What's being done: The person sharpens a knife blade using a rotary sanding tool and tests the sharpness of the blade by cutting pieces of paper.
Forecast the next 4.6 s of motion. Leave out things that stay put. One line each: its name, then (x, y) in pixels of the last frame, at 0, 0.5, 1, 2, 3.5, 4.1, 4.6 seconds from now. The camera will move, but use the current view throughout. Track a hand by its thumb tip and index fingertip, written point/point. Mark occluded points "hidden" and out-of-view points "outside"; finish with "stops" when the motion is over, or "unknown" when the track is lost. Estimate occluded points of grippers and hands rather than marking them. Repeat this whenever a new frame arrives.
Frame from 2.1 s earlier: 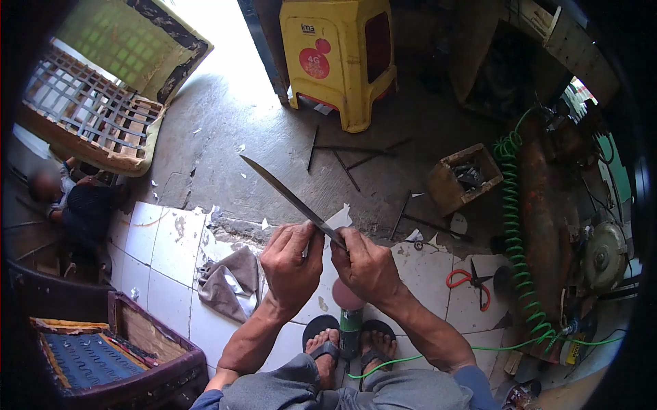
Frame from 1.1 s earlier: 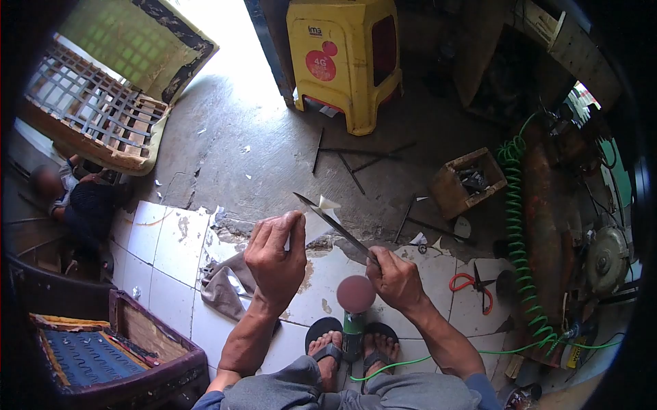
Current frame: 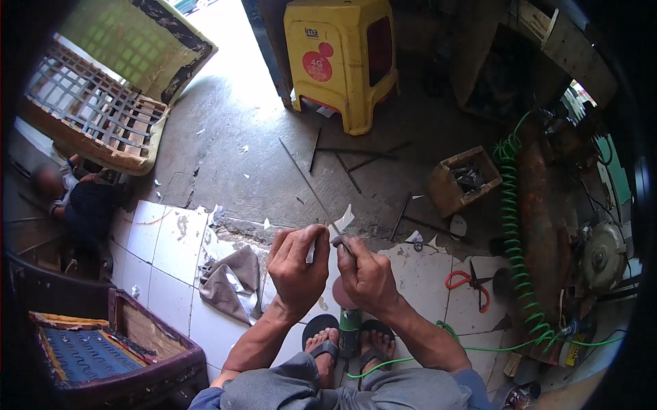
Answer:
steel knife with dark handle: (323, 208) (329, 230) (366, 229) (361, 209) (368, 192) (326, 216) (363, 236)
white piece of paper: (339, 222) (323, 214) (304, 218) (332, 216) (344, 239) (341, 217) (305, 209)
left hand: (322, 232)/(321, 226) (308, 222)/(305, 217) (291, 223)/(288, 217) (325, 234)/(323, 229) (331, 239)/(329, 234) (328, 226)/(326, 219) (298, 211)/(295, 203)
right hand: (339, 250)/(342, 240) (352, 261)/(355, 254) (372, 262)/(376, 249) (369, 231)/(380, 228) (354, 235)/(355, 221) (347, 253)/(357, 243) (383, 265)/(388, 258)

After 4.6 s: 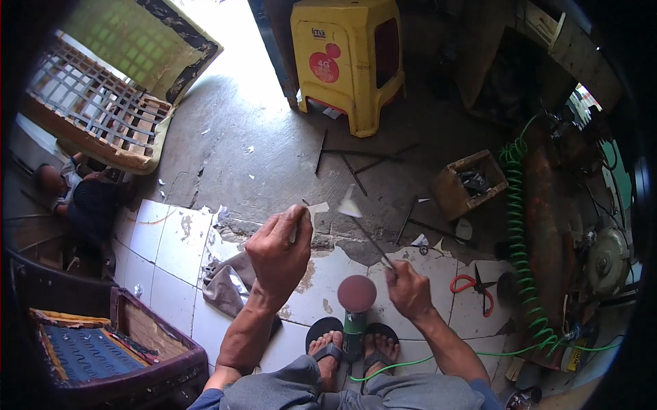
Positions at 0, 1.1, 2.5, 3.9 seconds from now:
steel knife with dark handle: (370, 240) (328, 214) (371, 228) (356, 252)
white piece of paper: (313, 212) (336, 218) hidden (275, 244)
left hand: (305, 215)/(302, 206) (323, 220)/(319, 212) (336, 237)/(340, 232) (326, 229)/(348, 233)
right hand: (390, 269)/(395, 262) (348, 251)/(359, 244) (382, 247)/(371, 254) (372, 260)/(356, 269)

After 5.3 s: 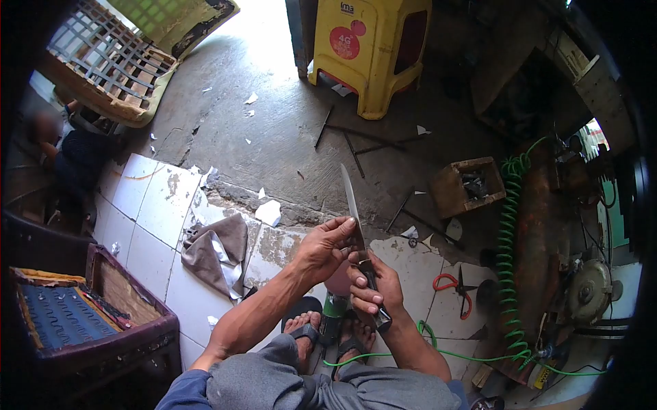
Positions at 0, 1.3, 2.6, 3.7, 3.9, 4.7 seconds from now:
steel knife with dark handle: (359, 236) (356, 232) (366, 231) (353, 227) (354, 228) (350, 278)
left hand: (349, 218)/(354, 219) (361, 227)/(352, 222) (368, 237)/(365, 224) (347, 217)/(349, 219) (333, 207)/(337, 210) (344, 301)/(353, 283)
right hand: (371, 250)/(351, 252) (367, 255)/(348, 255) (377, 250)/(356, 255) (368, 249)/(352, 260) (371, 255)/(353, 264) (370, 293)/(376, 278)

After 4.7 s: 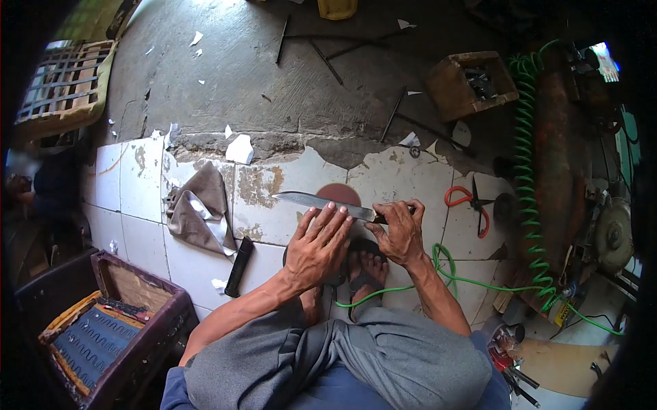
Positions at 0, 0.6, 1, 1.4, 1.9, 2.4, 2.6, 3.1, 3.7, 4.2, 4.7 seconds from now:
steel knife with dark handle: (344, 209) (346, 209) (347, 209) (347, 210) (350, 211) (352, 213) (354, 214) (358, 216) (329, 204) stops
left hand: (342, 239)/(348, 215) (343, 239)/(349, 215) (344, 240)/(350, 214) (345, 241)/(349, 216) (348, 242)/(352, 218) (351, 245)/(355, 220) (351, 245)/(357, 221) (354, 248)/(360, 225) (296, 176)/(300, 169) (297, 182)/(296, 179) (295, 183)/(295, 183)
right hand: (372, 222)/(376, 204) (375, 221)/(376, 204) (375, 222)/(376, 203) (375, 223)/(378, 204) (379, 225)/(381, 207) (383, 226)/(384, 210) (384, 227)/(385, 211) (387, 231)/(389, 214) (353, 229)/(349, 206) stops

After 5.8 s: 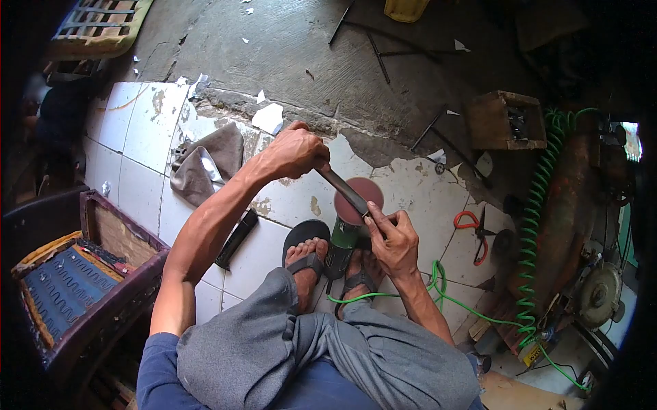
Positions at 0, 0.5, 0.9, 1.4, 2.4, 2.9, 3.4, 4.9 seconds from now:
steel knife with dark handle: (350, 196) (348, 192) (346, 189) (343, 186) (363, 196) (364, 186) (361, 201) (366, 185)
left hand: (321, 164)/(319, 162) (319, 162)/(318, 160) (319, 159)/(317, 157) (316, 158)/(314, 155) (330, 167)/(324, 164) (334, 151)/(329, 149) (346, 158)/(343, 156) (361, 142)/(358, 143)
right hand: (369, 220)/(370, 200) (367, 218)/(370, 197) (363, 215)/(366, 195) (359, 210)/(361, 191) (386, 214)/(385, 195) (384, 205)/(384, 186) (373, 236)/(380, 212) (368, 218)/(376, 194)

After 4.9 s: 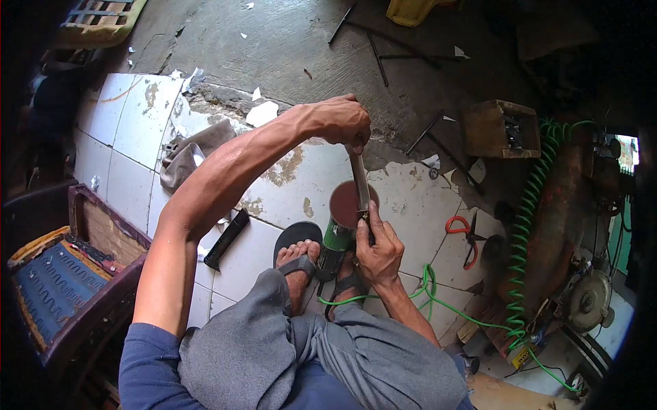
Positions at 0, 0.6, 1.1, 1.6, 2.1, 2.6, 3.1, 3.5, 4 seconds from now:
steel knife with dark handle: (361, 189) (362, 179) (365, 166) (357, 205) (355, 209) (354, 200) (354, 189) (353, 181) (358, 171)
left hand: (358, 145)/(354, 146) (359, 135)/(356, 135) (361, 124)/(361, 124) (349, 160)/(344, 160) (346, 167)/(343, 167) (346, 158)/(342, 158) (343, 147)/(341, 147) (344, 140)/(343, 139) (350, 132)/(350, 129)
right hand: (362, 222)/(372, 199) (362, 211)/(371, 188) (367, 198)/(374, 177) (362, 239)/(369, 215) (362, 244)/(369, 221) (359, 234)/(367, 211) (359, 224)/(365, 199) (357, 215)/(364, 191) (366, 205)/(372, 182)

